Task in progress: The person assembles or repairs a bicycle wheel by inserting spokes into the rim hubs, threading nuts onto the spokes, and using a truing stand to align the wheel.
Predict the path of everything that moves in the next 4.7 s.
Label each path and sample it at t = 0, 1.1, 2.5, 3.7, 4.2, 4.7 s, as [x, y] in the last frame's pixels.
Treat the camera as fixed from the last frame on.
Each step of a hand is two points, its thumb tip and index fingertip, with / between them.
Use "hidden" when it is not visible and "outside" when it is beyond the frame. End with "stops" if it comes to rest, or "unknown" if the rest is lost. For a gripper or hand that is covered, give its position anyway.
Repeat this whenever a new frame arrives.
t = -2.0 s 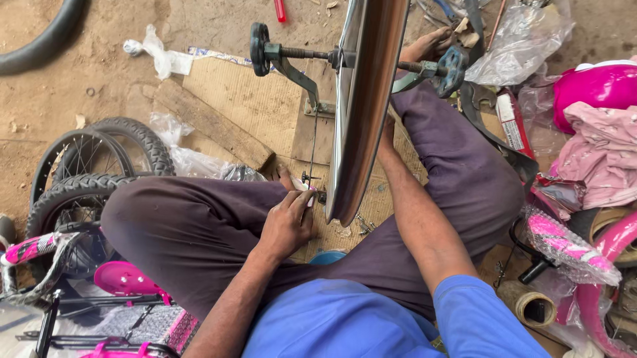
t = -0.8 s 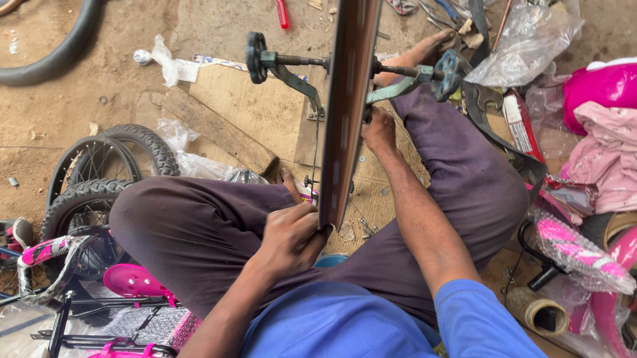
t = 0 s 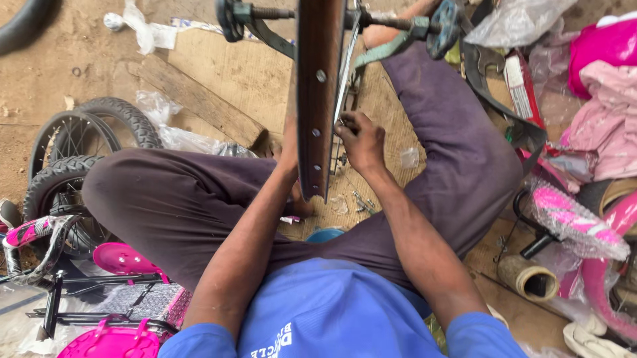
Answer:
rusty spoked bicycle wheel: [320, 89] [309, 104] [319, 102] [309, 100] [337, 107] [305, 110]
small round metal spoke wrench: [347, 125] [338, 146] [339, 206] [349, 183] [353, 163] [342, 144]
left hand: [309, 114]/[319, 110] [316, 159]/[311, 161] [310, 167]/[325, 163] [311, 111]/[317, 112] [332, 164]/[321, 141] [322, 133]/[323, 128]
right hand: [339, 131]/[340, 118] [326, 148]/[324, 143] [322, 212]/[327, 200] [341, 192]/[340, 175] [335, 172]/[330, 154] [342, 143]/[343, 131]

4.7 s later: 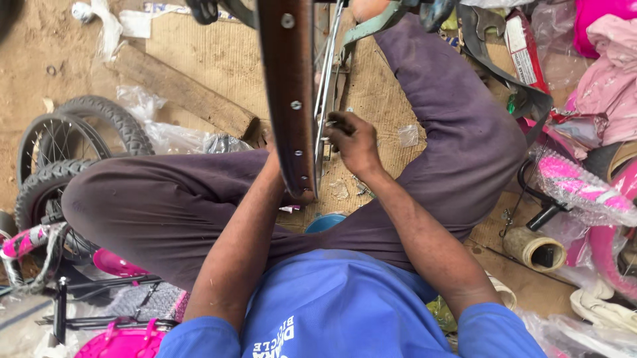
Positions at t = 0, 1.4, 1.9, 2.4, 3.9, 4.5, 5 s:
rusty spoked bicycle wheel: [297, 89] [305, 83] [320, 74] [327, 64] [295, 88] [316, 87] [284, 88]
small round metal spoke wrench: [333, 126] [331, 167] [336, 146] [340, 168] [330, 132] [339, 139] [323, 135]
left hand: [313, 115]/[314, 109] [317, 152]/[313, 151] [320, 136]/[308, 133] [321, 148]/[322, 140] [308, 145]/[309, 146] [312, 149]/[316, 152] [310, 152]/[305, 132]
right hand: [334, 125]/[334, 111] [319, 169]/[319, 152] [331, 149]/[329, 145] [327, 173]/[328, 162] [319, 140]/[316, 128] [320, 138]/[319, 131] [318, 141]/[314, 137]

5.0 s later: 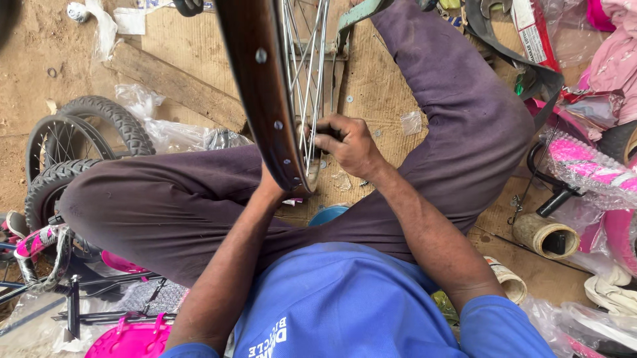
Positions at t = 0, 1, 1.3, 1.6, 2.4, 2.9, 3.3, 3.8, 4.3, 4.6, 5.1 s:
rusty spoked bicycle wheel: [279, 87] [282, 89] [286, 87] [290, 82] [304, 85] [287, 87] [281, 90] [295, 85] [286, 81] [317, 82] [338, 82]
small round metal spoke wrench: [320, 133] [315, 134] [328, 125] [328, 129] [335, 143] [338, 120] [331, 121] [328, 129] [325, 126] [321, 136] [309, 161]
left hand: [309, 151]/[303, 131] [310, 135]/[312, 139] [312, 126]/[305, 128] [299, 140]/[309, 141] [314, 135]/[310, 131] [318, 106]/[314, 77] [317, 137]/[316, 123] [316, 132]/[312, 136] [310, 140]/[305, 140] [311, 151]/[309, 133] [302, 163]/[315, 145]
right hand: [315, 139]/[312, 135] [320, 137]/[315, 129] [321, 123]/[322, 116] [319, 131]/[319, 131] [328, 146]/[327, 135] [342, 122]/[337, 98] [321, 119]/[321, 111] [326, 133]/[318, 127] [323, 122]/[323, 122] [317, 141]/[320, 138] [324, 155]/[325, 154]

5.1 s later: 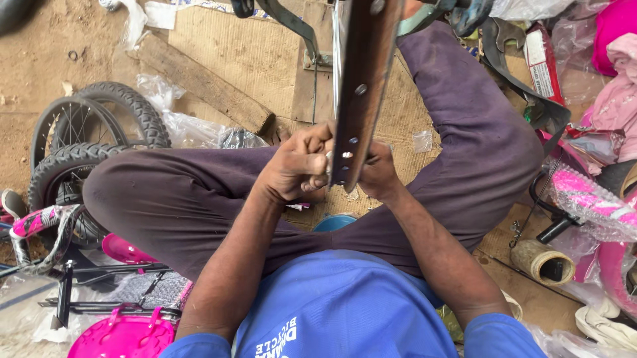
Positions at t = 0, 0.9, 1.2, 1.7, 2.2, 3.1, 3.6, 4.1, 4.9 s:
rusty spoked bicycle wheel: [360, 87] [336, 88] [327, 84] [316, 85] [321, 83] [365, 50] [374, 59] [382, 54] [362, 48]
small round metal spoke wrench: [329, 161] [361, 129] [354, 126] [347, 124] [350, 135] [337, 127] [330, 123] [334, 149] [303, 66]
left hand: [324, 163]/[336, 147] [331, 115]/[330, 109] [331, 134]/[325, 128] [320, 132]/[316, 131] [328, 141]/[333, 142] [344, 153]/[350, 134] [341, 129]/[329, 120] [320, 151]/[322, 154] [323, 67]/[305, 57]
right hand: [339, 158]/[339, 156] [349, 136]/[352, 121] [345, 136]/[341, 124] [336, 126]/[335, 115] [339, 125]/[339, 121] [358, 118]/[349, 109] [354, 121]/[352, 121] [364, 129]/[361, 124] [349, 128]/[352, 124]

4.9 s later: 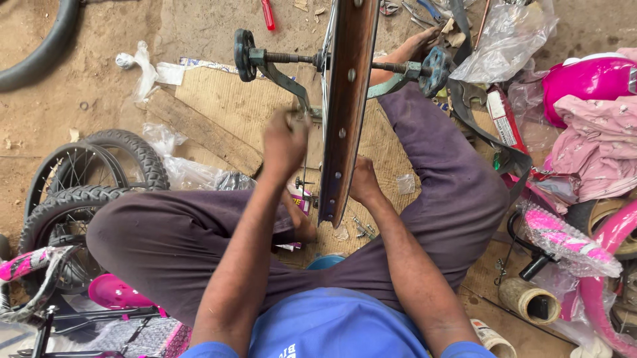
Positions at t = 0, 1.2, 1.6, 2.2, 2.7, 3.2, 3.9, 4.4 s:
rusty spoked bicycle wheel: [345, 104] [336, 102] [336, 102] [336, 102] [309, 107] [316, 116] stops
small round metal spoke wrench: [296, 117] hidden hidden hidden hidden [358, 207] [356, 210] [341, 211]
left hand: [313, 119]/[297, 110] [296, 59]/[301, 52] [298, 60]/[301, 56] [303, 114]/[299, 108] [301, 102]/[302, 106] [302, 107]/[299, 114] [303, 108]/[300, 116] [299, 100]/[298, 116]
right hand: [336, 171]/[338, 168] [369, 69]/[370, 59] [368, 58]/[365, 59] [371, 52]/[366, 55] [368, 76]/[371, 60] [351, 210]/[348, 196] [338, 211]/[342, 198] [334, 214]/[329, 197]

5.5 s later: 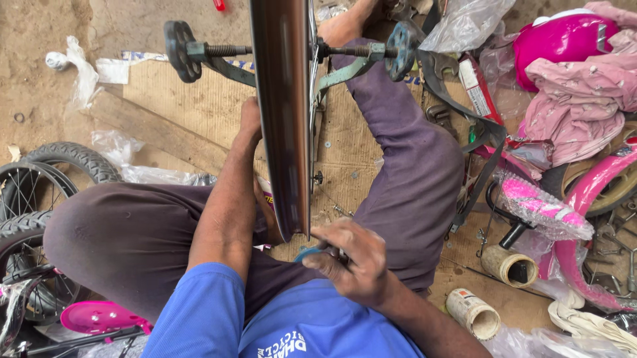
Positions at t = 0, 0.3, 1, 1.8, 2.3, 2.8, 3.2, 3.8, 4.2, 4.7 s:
rusty spoked bicycle wheel: [286, 109] [281, 110] [283, 116] [280, 130] [280, 128] [311, 106] [336, 43] [333, 15] [341, 21] [333, 17]
small round metal spoke wrench: [339, 255] [328, 249] [322, 199] [310, 168] [310, 171] hidden hidden hidden hidden hidden
left hand: [272, 102]/[267, 109] [274, 98]/[270, 109] [269, 102]/[271, 105] [286, 177]/[284, 178] [288, 172]/[287, 174] [279, 209]/[280, 197] [286, 178]/[277, 163] [242, 161]/[230, 126] [246, 160]/[238, 127] [269, 207]/[244, 151]
right hand: [307, 260]/[318, 230] [294, 243]/[308, 226] [309, 200]/[311, 184] [304, 165]/[301, 159] [303, 170]/[296, 165] [303, 187]/[310, 169] [333, 162]/[279, 138] [327, 155]/[266, 106] [273, 113]/[307, 92] [329, 82]/[338, 78]

